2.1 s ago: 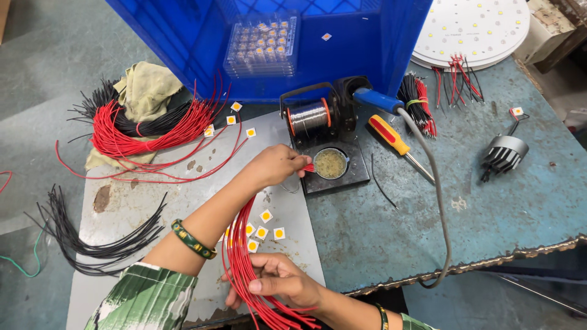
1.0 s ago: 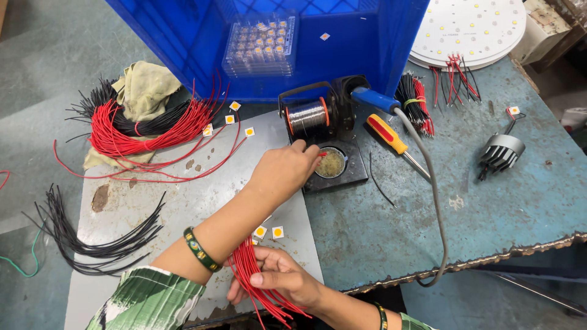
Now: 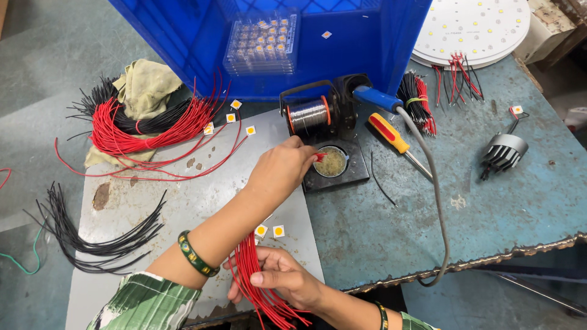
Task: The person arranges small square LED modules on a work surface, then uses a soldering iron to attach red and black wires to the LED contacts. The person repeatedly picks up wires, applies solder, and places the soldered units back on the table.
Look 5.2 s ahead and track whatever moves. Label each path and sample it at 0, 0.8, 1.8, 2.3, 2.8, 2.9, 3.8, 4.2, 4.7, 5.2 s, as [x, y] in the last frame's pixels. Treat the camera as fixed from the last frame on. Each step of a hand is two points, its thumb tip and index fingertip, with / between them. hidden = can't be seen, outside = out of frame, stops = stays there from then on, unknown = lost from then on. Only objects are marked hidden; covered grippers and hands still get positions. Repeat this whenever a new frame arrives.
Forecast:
bunch of red wires: [245, 252] [244, 254] [249, 247] [250, 240] [248, 241] [242, 238] outside [31, 242] [73, 233] [59, 246]
left hand: [314, 159]/[313, 154] [306, 166]/[305, 163] [315, 162]/[308, 159] [308, 161]/[302, 157] [301, 154]/[298, 152] [300, 154]/[294, 152] outside [68, 238]/[61, 228] [151, 237]/[143, 224] [116, 249]/[102, 233]
right hand: [256, 278]/[230, 269] [253, 278]/[231, 271] [258, 272]/[232, 260] [259, 270]/[232, 258] [258, 273]/[231, 262] [257, 277]/[229, 265] outside outside outside [277, 309]/[268, 300]

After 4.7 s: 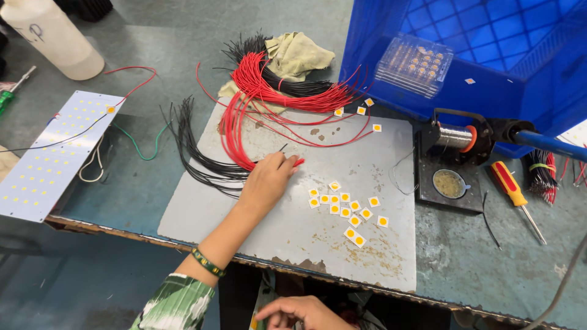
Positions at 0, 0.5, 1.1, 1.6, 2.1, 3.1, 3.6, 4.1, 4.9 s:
bunch of red wires: [231, 139] [228, 143] [234, 140] [234, 135] [232, 143] [244, 151] stops
blue soldering iron: [534, 139] [534, 139] [534, 139] [539, 142] outside [482, 188] [493, 184] [489, 180] [427, 241]
single red wire: hidden hidden hidden hidden hidden [260, 178] [260, 175] [252, 182] [240, 190]
square LED module: [350, 234] [350, 234] [350, 234] [350, 234] [350, 234] [350, 234] [346, 232] [340, 235] [336, 234]
left hand: [297, 172]/[297, 158] [284, 166]/[280, 148] [290, 173]/[288, 164] [293, 175]/[289, 166] [289, 173]/[288, 168] [331, 222]/[333, 209] [348, 228]/[344, 214] [346, 232]/[333, 221] [320, 233]/[317, 226]
right hand: outside/[260, 318] [395, 281]/[382, 271] [451, 251]/[444, 248] [526, 137]/[554, 138] [567, 144]/[574, 146] [472, 174]/[481, 171] [494, 170]/[495, 170] [495, 170]/[492, 170] [408, 235]/[413, 218]

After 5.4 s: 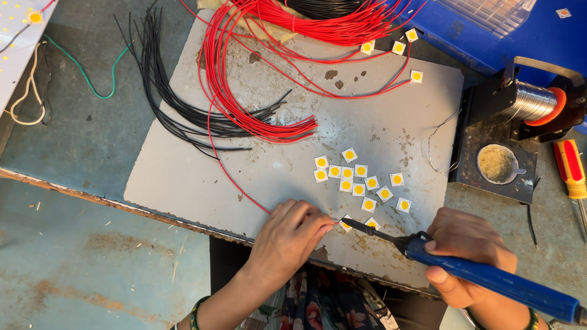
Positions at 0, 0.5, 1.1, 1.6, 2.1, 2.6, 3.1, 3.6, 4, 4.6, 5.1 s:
blue soldering iron: [449, 261] [440, 261] [444, 259] [440, 260] [438, 260] [434, 258] [439, 259] [434, 260] [443, 253] [438, 254] [431, 257]
right hand: [427, 269]/[439, 245] [418, 269]/[430, 247] [424, 268]/[436, 245] [419, 267]/[432, 245] [417, 265]/[430, 244] [414, 264]/[427, 244] [419, 265]/[432, 243] [417, 265]/[431, 246] [426, 257]/[440, 238] [419, 260]/[433, 239] [411, 256]/[427, 240]

